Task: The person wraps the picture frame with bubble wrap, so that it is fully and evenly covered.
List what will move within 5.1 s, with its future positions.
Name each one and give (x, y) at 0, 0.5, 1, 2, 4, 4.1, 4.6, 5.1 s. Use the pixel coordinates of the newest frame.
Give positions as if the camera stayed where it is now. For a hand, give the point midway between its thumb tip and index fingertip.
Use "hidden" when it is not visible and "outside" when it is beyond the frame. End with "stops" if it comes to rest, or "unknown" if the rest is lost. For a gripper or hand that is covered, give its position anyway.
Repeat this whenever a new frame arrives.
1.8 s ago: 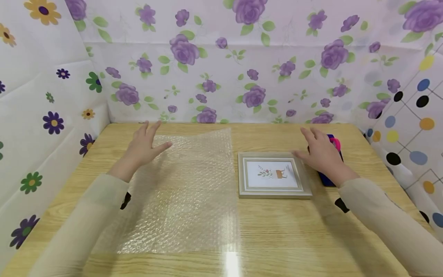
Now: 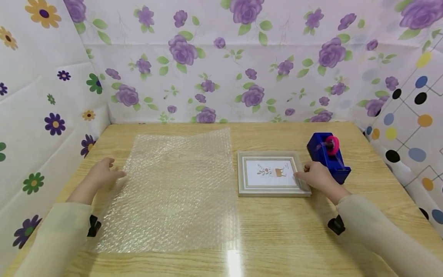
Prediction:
picture frame with deer print: (272, 173) (272, 173) (272, 173) (274, 172) hidden (288, 169) (285, 162) (280, 159)
clear bubble wrap sheet: (178, 187) (178, 187) (177, 187) (178, 187) (184, 188) (186, 188) (195, 188) (207, 187)
left hand: (120, 165) (119, 171) (122, 173) (122, 175) (128, 181) (131, 181) (139, 183) (149, 186)

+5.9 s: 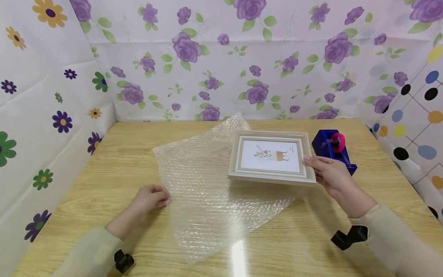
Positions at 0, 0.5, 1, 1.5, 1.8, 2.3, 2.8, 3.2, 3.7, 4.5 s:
picture frame with deer print: (271, 156) (262, 158) (243, 160) (237, 166) (238, 168) (239, 170) stops
clear bubble wrap sheet: (225, 182) (231, 180) (234, 180) (238, 183) (238, 183) stops
left hand: (167, 192) (179, 202) (185, 208) (190, 214) (192, 215) (192, 216) (181, 205) (194, 212) (202, 217) (197, 216)
right hand: (299, 155) (292, 157) (271, 160) (266, 166) (267, 167) (266, 173) (271, 171) (272, 204) (275, 227) (282, 225)

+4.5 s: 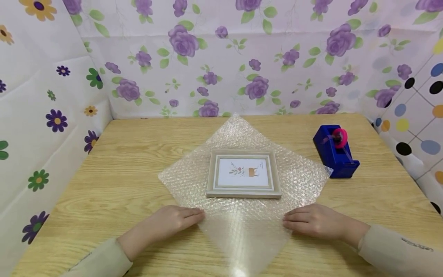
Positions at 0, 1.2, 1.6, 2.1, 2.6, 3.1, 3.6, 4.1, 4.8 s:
picture frame with deer print: (244, 173) (244, 173) (244, 173) (244, 173) (244, 173) (244, 173) (244, 173) (244, 182) (246, 187)
left hand: (196, 215) (197, 206) (200, 194) (200, 189) (200, 190) (202, 185) (215, 191) (221, 196) (225, 197)
right hand: (283, 224) (290, 203) (285, 186) (280, 181) (278, 182) (275, 181) (270, 192) (270, 195) (267, 201)

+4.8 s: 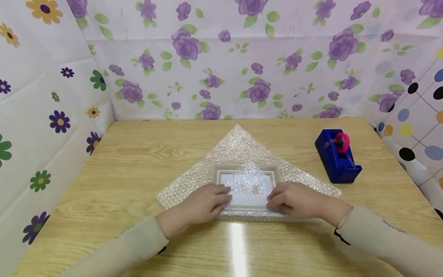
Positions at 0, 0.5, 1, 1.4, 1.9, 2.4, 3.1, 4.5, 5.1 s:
left hand: (225, 200) (229, 201) (232, 203) (232, 204) (233, 208) (233, 208) (233, 208) (233, 208) (227, 206)
right hand: (268, 204) (263, 180) (257, 149) (255, 147) (254, 144) (248, 145) (248, 145) (249, 173) (250, 176)

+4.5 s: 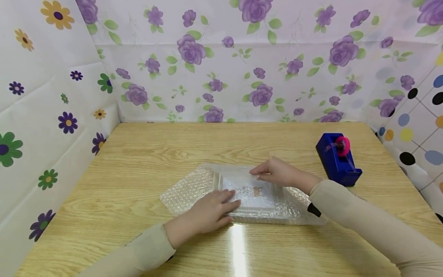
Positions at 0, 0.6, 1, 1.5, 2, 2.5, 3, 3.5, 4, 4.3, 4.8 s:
left hand: (235, 209) (229, 206) (228, 203) (225, 196) (232, 200) (232, 201) (232, 201) (231, 202) (207, 190) (175, 177) (165, 181)
right hand: (251, 174) (251, 177) (251, 177) (251, 180) (250, 185) (246, 199) (241, 201) stops

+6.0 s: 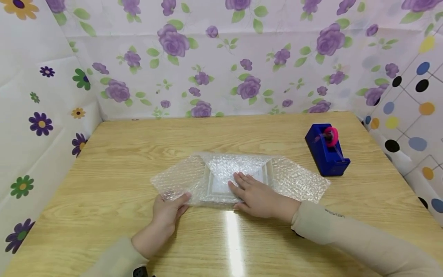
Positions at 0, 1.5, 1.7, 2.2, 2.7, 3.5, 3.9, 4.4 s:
left hand: (181, 191) (196, 189) (198, 194) (198, 187) (204, 182) (211, 181) (212, 183) (214, 184)

